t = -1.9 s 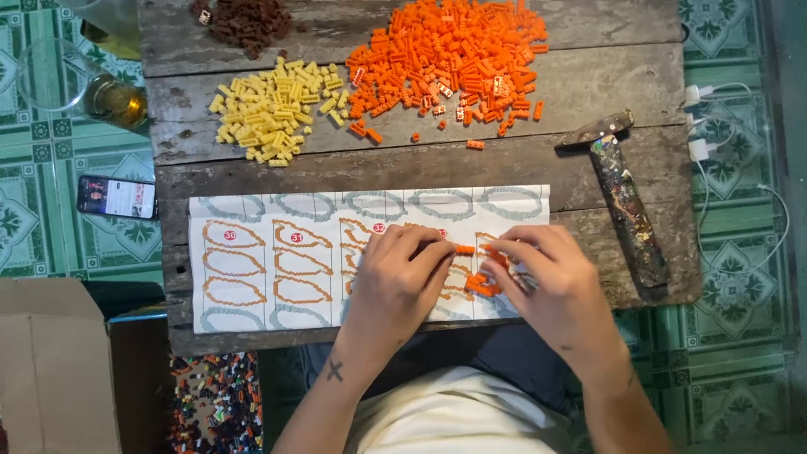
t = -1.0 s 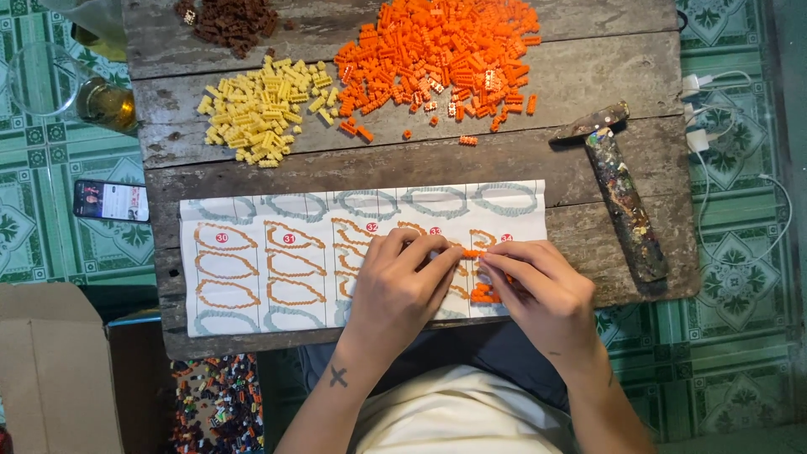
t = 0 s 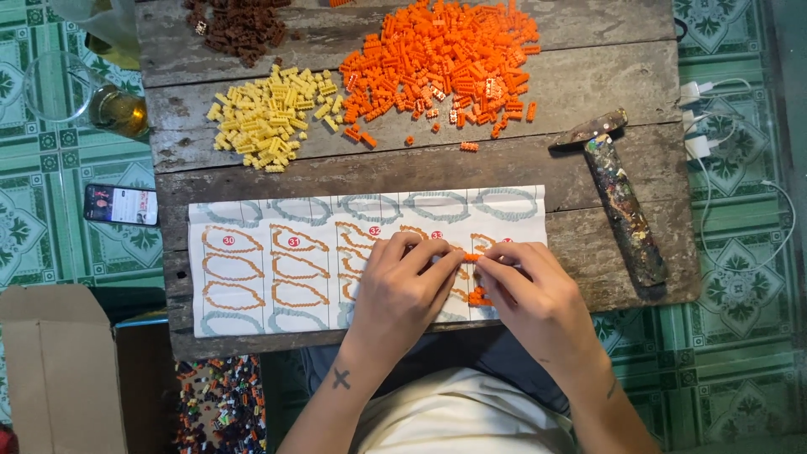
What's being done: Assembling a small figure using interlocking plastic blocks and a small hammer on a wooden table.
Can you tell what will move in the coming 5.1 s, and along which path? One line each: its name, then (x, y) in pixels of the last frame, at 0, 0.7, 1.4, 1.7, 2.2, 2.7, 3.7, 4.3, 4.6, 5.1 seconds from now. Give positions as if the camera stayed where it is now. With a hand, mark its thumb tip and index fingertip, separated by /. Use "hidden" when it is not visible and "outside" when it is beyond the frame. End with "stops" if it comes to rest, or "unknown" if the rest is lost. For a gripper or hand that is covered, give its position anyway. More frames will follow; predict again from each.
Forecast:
curved orange block assembly: (480, 277) (490, 276) (498, 278) (504, 281) (523, 278) (524, 285) (485, 285) (485, 286) (484, 287) (474, 296)
left hand: (456, 265)/(462, 257) (416, 198)/(423, 178) (430, 118)/(443, 123) (434, 112)/(446, 135) (444, 187)/(449, 172) (465, 261)/(464, 255) (457, 258)/(458, 254) stops
right hand: (492, 262)/(478, 262) (471, 266)/(484, 262) (485, 263)/(481, 251) (488, 264)/(484, 257) (512, 256)/(506, 247) (512, 265)/(504, 259) (476, 266)/(469, 259) (474, 267)/(470, 261) (473, 269)/(469, 260) (477, 274)/(463, 260)

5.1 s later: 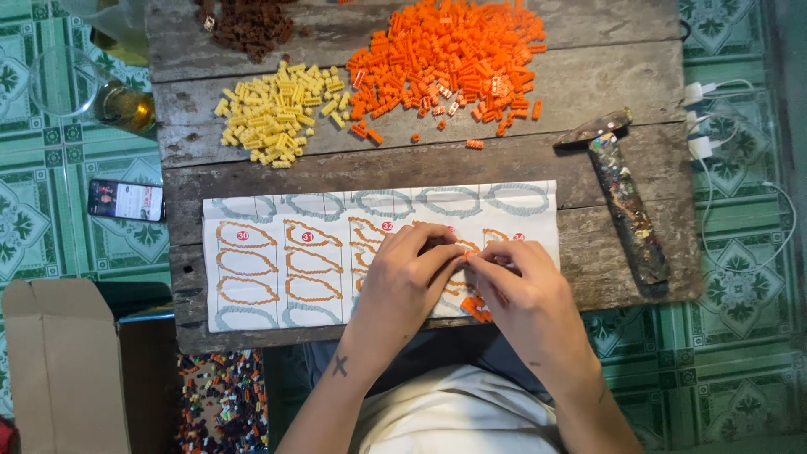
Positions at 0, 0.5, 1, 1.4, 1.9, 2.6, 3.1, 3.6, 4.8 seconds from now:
curved orange block assembly: (479, 293) (501, 289) (507, 286) (500, 277) (488, 272) (486, 272) (482, 266) (479, 260) (456, 273)
small orange brick: (474, 144) (474, 144) (473, 180) (472, 208) (471, 244) (470, 245) (469, 246) (471, 246) hidden
left hand: (461, 259)/(462, 247) (438, 188)/(439, 185) (469, 187)/(461, 188) (465, 255)/(467, 243) (461, 254)/(464, 245) (462, 254)/(465, 244) (463, 254)/(464, 245) (465, 254)/(466, 246) (446, 249)/(458, 232)
right hand: (482, 271)/(469, 257) (497, 274)/(485, 256) (497, 261)/(498, 259) (493, 254)/(495, 254) (481, 249)/(479, 248) (478, 253)/(473, 248) (480, 250)/(476, 249) (480, 254)/(474, 250) (488, 239)/(474, 227)

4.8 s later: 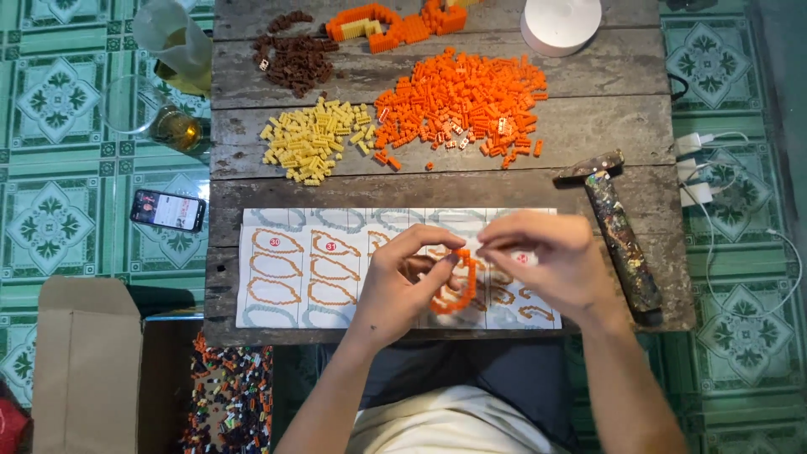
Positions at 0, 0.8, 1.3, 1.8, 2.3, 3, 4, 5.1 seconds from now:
curved orange block assembly: (459, 282) (455, 285) (454, 283) (454, 284) (453, 284) (448, 282) (450, 273) (512, 279)
left hand: (451, 260)/(462, 245) (459, 264)/(461, 247) (464, 268)/(463, 253) (466, 269)/(466, 251) (466, 270)/(466, 252) (464, 270)/(464, 252) (438, 251)/(441, 234) (472, 275)/(470, 267)
right hand: (489, 254)/(476, 242) (479, 261)/(476, 251) (478, 260)/(478, 249) (478, 261)/(475, 250) (473, 259)/(473, 249) (468, 263)/(466, 251) (443, 163)/(434, 160) (514, 253)/(505, 249)

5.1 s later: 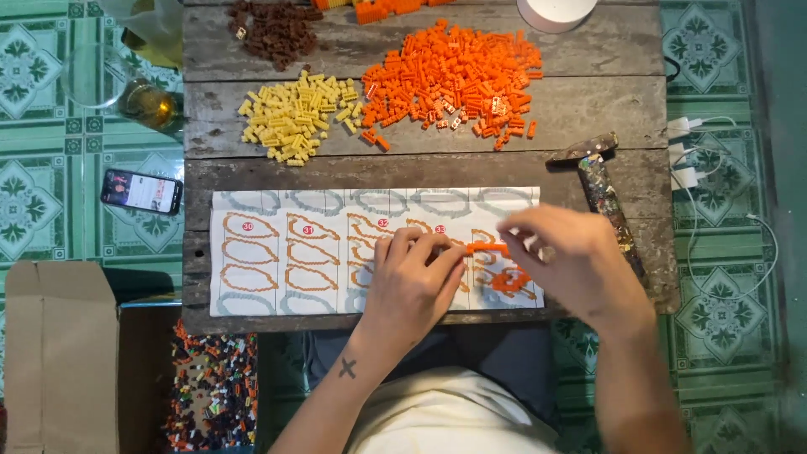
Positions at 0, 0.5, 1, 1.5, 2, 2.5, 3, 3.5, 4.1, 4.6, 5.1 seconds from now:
curved orange block assembly: (503, 266) (510, 267) (504, 263) (495, 250) (491, 249) (501, 254) (501, 265) (508, 229) (507, 164) (498, 156) (504, 153)
left hand: (463, 262)/(461, 254) (465, 264)/(467, 256) (461, 262)/(465, 253) (462, 265)/(464, 255) (462, 264)/(465, 253) (459, 262)/(464, 255) (463, 264)/(461, 253) (463, 266)/(464, 240) (439, 264)/(441, 254) (441, 273)/(442, 261) (343, 133)/(345, 121)
right hand: (507, 240)/(498, 236) (515, 229)/(506, 224) (512, 244)/(501, 240) (481, 273)/(477, 270) (476, 266)/(475, 265) (478, 272)/(471, 266) (489, 282)/(488, 251) (497, 253)/(506, 207) (491, 188)/(496, 160) (489, 184)/(488, 152) (370, 126)/(374, 123)

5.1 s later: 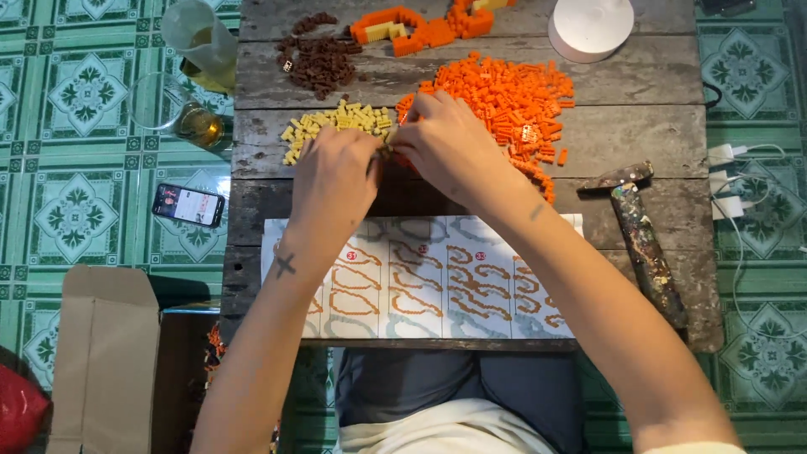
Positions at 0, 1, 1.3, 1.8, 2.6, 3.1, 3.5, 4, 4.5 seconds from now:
joined yellow bricks: hidden hidden hidden (509, 301) hidden hidden (487, 298) (476, 290) (476, 287)
left hand: (375, 157)/(378, 147) (447, 248)/(453, 250) (506, 298)/(507, 297) (504, 301)/(513, 297) (465, 298)/(472, 287) stops
right hand: (401, 151)/(405, 149) (524, 264)/(528, 261) (526, 295)/(528, 295) (520, 300)/(513, 300) (498, 303)/(498, 300) (499, 308)/(499, 305) (498, 304)/(495, 302) (482, 296)/(477, 295) (481, 302)/(475, 298)

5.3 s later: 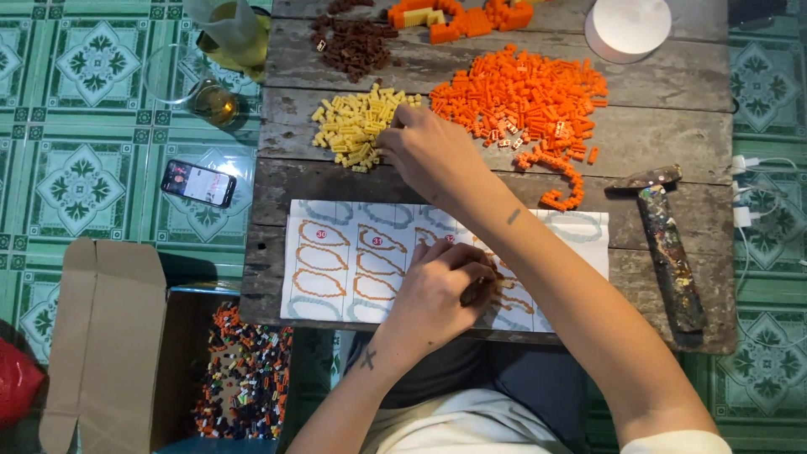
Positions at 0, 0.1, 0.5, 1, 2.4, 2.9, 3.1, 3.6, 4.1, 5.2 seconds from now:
joined yellow bricks: hidden hidden hidden (509, 282) (522, 283) (520, 283) (516, 282) (535, 274) (641, 276) (588, 286)
small yellow brick: hidden hidden hidden hidden hidden hidden hidden hidden (389, 162) (515, 303)
left hand: (493, 285)/(492, 279) (493, 286)/(493, 278) (489, 283)/(489, 276) (498, 287)/(501, 281) (509, 289)/(512, 280) (507, 290)/(513, 285) (507, 287)/(510, 281) (361, 156)/(363, 143) (385, 171)/(388, 152) (506, 308)/(516, 298)
right hand: (391, 158)/(388, 148) (388, 156)/(388, 148) (499, 208)/(495, 199) (560, 303)/(561, 291) (528, 293)/(532, 295) (527, 290)/(525, 297) (528, 298)/(528, 299) (546, 293)/(542, 274) (640, 279)/(644, 274) (587, 294)/(586, 286)

